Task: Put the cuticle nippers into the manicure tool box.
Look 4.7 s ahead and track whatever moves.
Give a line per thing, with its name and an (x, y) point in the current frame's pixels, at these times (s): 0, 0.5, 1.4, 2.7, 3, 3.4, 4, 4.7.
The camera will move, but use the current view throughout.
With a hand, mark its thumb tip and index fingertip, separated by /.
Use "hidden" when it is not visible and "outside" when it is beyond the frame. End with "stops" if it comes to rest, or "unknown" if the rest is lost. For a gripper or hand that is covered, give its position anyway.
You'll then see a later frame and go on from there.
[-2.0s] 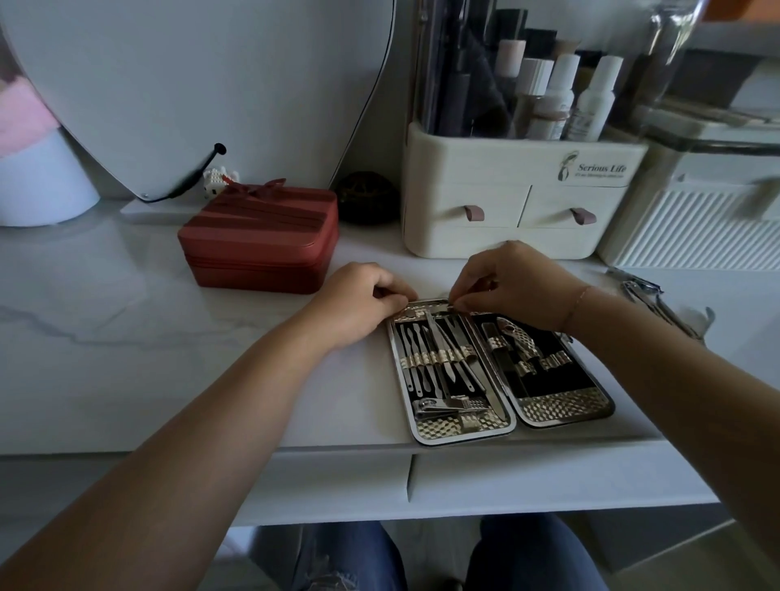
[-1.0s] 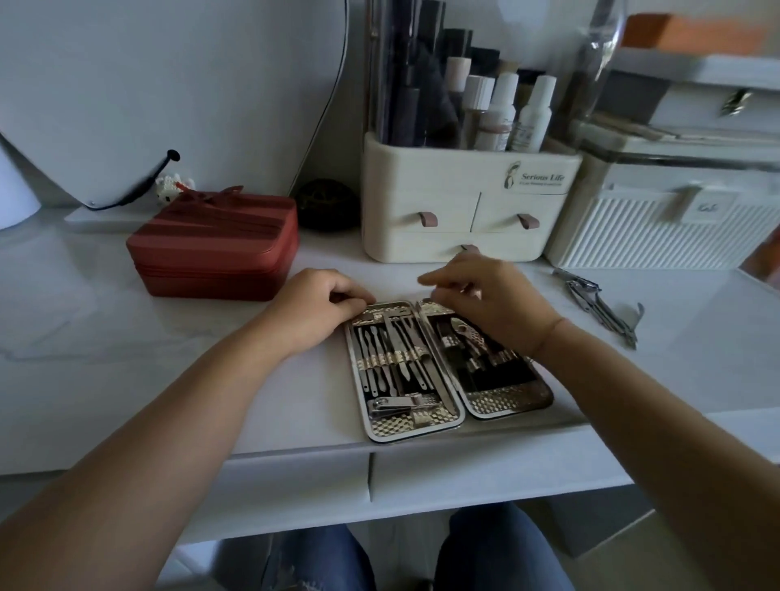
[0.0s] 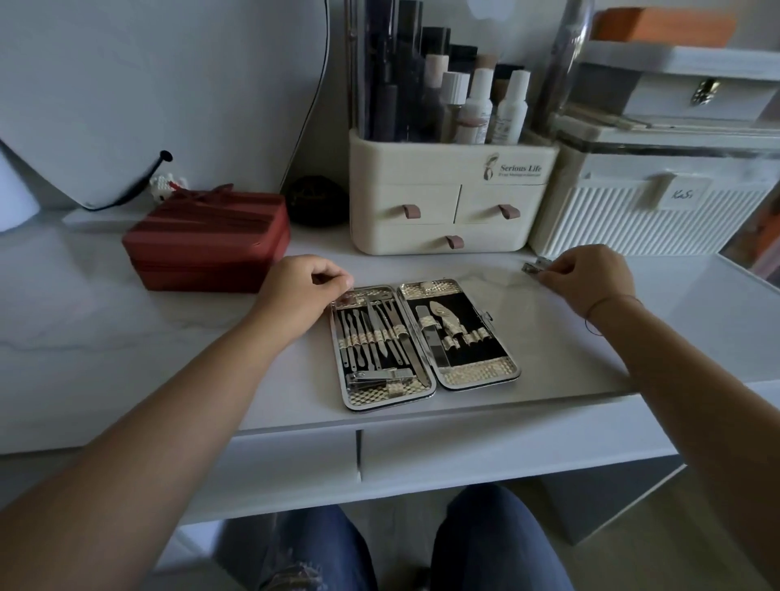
silver nail clipper: (535, 269) (450, 255) (439, 323) (390, 391) (386, 394) (370, 401) (395, 383) (395, 383)
left hand: (350, 275)/(349, 277) (432, 247)/(432, 260) (423, 326)/(431, 343) (367, 413)/(366, 364) (368, 401)/(365, 362) (371, 405)/(366, 361) (408, 405)/(390, 370) (408, 387)/(398, 366)
right hand: (537, 267)/(545, 276) (456, 266)/(455, 275) (458, 291)/(461, 303) (418, 347)/(433, 358) (407, 354)/(416, 358) (377, 385)/(382, 371) (453, 356)/(445, 355) (509, 305)/(503, 303)

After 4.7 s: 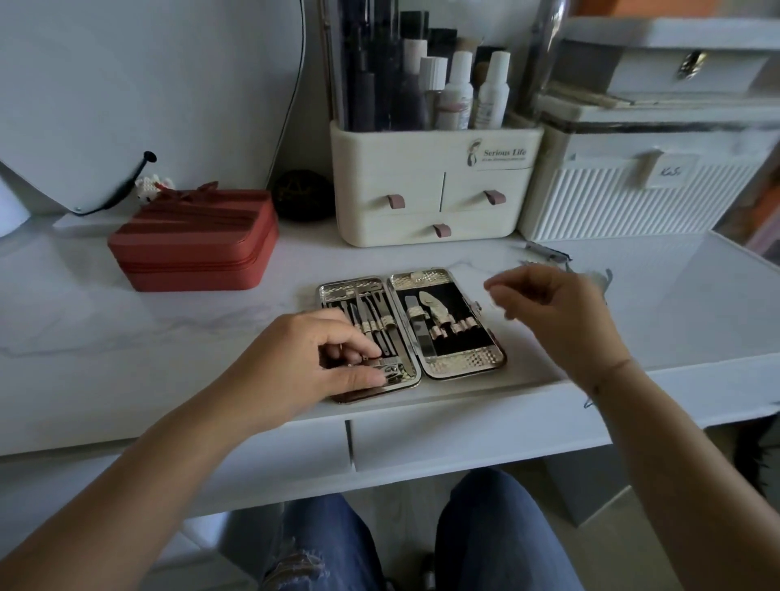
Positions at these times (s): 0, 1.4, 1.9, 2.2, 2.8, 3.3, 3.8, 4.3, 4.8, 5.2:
thin metal manicure tool: hidden (471, 274) (466, 291) (465, 290) (469, 318) stops
thin metal manicure tool: hidden hidden hidden hidden hidden (537, 261) (537, 261) (537, 261) (513, 266) (515, 248)
left hand: (392, 376)/(383, 356) (359, 268)/(359, 270) (365, 275)/(361, 275) stops
right hand: (493, 291)/(487, 289) (469, 268)/(456, 243) (460, 272)/(455, 261) (461, 271)/(457, 260) (458, 293)/(452, 288) (454, 290)/(446, 288) (540, 257)/(545, 254) (535, 270)/(537, 270) (532, 261)/(530, 276) (534, 249)/(533, 263)

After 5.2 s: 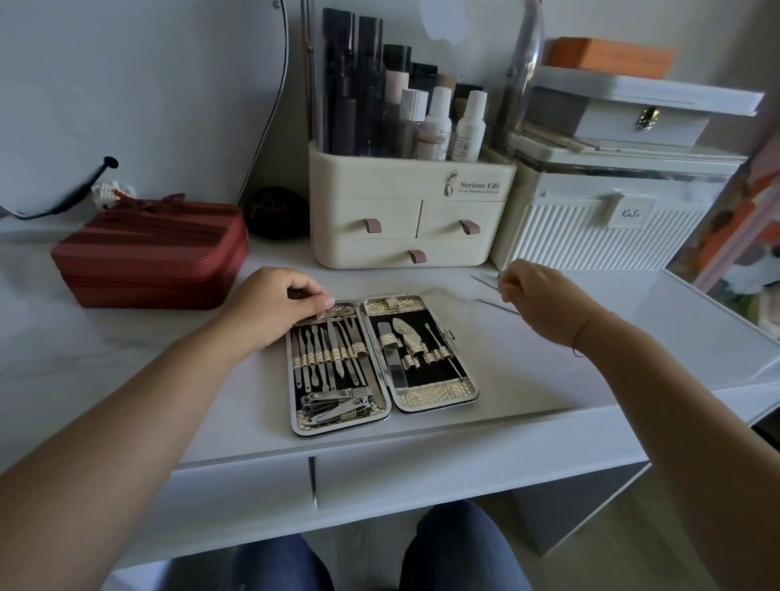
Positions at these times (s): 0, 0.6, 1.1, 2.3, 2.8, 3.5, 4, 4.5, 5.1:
thin metal manicure tool: (494, 286) (440, 300) (426, 328) (428, 333) (431, 342) (431, 343) (440, 359) stops
right hand: (506, 280)/(505, 294) (440, 293)/(430, 265) (424, 301)/(420, 292) (416, 308)/(421, 294) (419, 323)/(415, 302) (418, 309)/(441, 313) (436, 332)/(450, 329) (445, 387)/(456, 368) (452, 388)/(455, 369)

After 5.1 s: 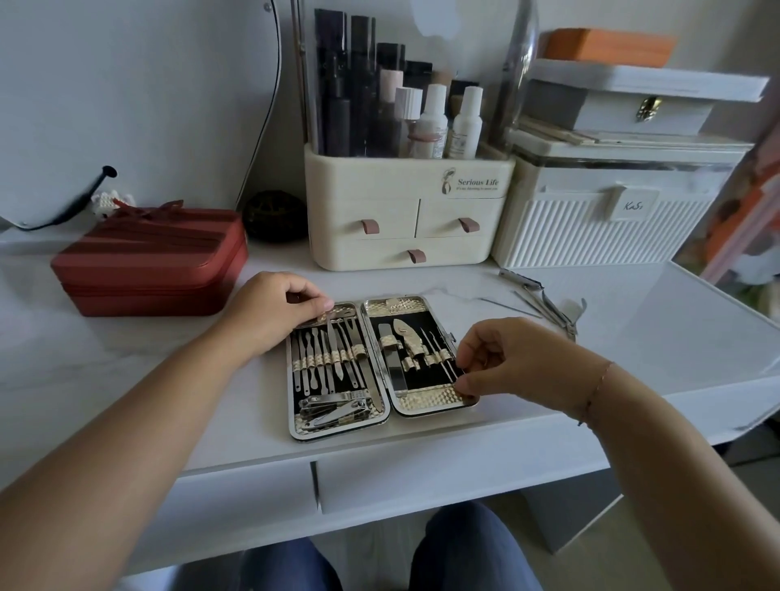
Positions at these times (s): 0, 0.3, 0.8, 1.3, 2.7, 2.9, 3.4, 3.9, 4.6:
thin metal manicure tool: (509, 308) (509, 308) (507, 306) (486, 298) (443, 346) stops
thin metal manicure tool: (534, 305) (534, 305) (534, 305) (534, 305) (534, 305) (534, 305) (534, 305) (534, 305) (480, 317)
right hand: (454, 388)/(456, 369) (447, 378)/(458, 372) (499, 300)/(507, 301) (482, 294)/(483, 303) (430, 319)/(421, 317) (437, 318)/(419, 317) (501, 292)/(504, 285) (512, 297)/(529, 294) (483, 310)/(495, 324)

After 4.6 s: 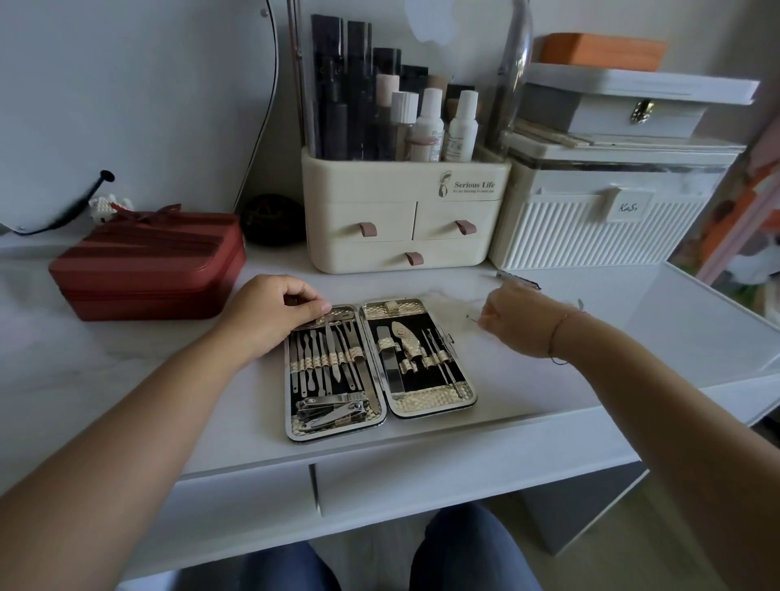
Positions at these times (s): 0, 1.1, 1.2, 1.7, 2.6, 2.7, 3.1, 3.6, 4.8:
thin metal manicure tool: (477, 319) (439, 327) (439, 331) (446, 348) (451, 355) stops
metal cuticle pusher stick: hidden hidden hidden hidden (507, 305) (509, 315) (479, 320) (391, 322) (406, 360)
right hand: (480, 312)/(492, 326) (427, 312)/(422, 306) (426, 315)/(422, 311) (426, 313)/(427, 326) (519, 300)/(527, 308) (507, 307)/(524, 317) (463, 305)/(474, 319) (388, 306)/(378, 289) (396, 318)/(388, 324)

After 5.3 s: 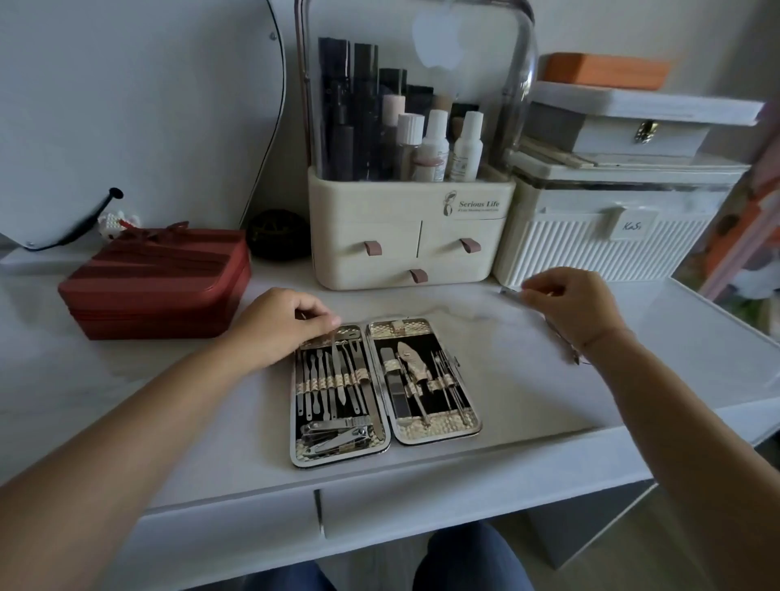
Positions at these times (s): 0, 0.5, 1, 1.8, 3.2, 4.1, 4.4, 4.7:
slanted steel nail clipper: (512, 294) (512, 289) (393, 262) (386, 276) (423, 301) (423, 304) (413, 309) (409, 301)
left hand: (341, 320)/(337, 326) (378, 307)/(378, 308) (379, 277)/(388, 283) (383, 279)/(377, 278) (395, 333)/(394, 315) stops
right hand: (521, 291)/(521, 287) (515, 293)/(519, 298) (385, 283)/(390, 274) (389, 282)/(394, 280) (451, 264)/(439, 288) (458, 281)/(442, 297) (429, 283)/(430, 307) (423, 295)/(419, 297)

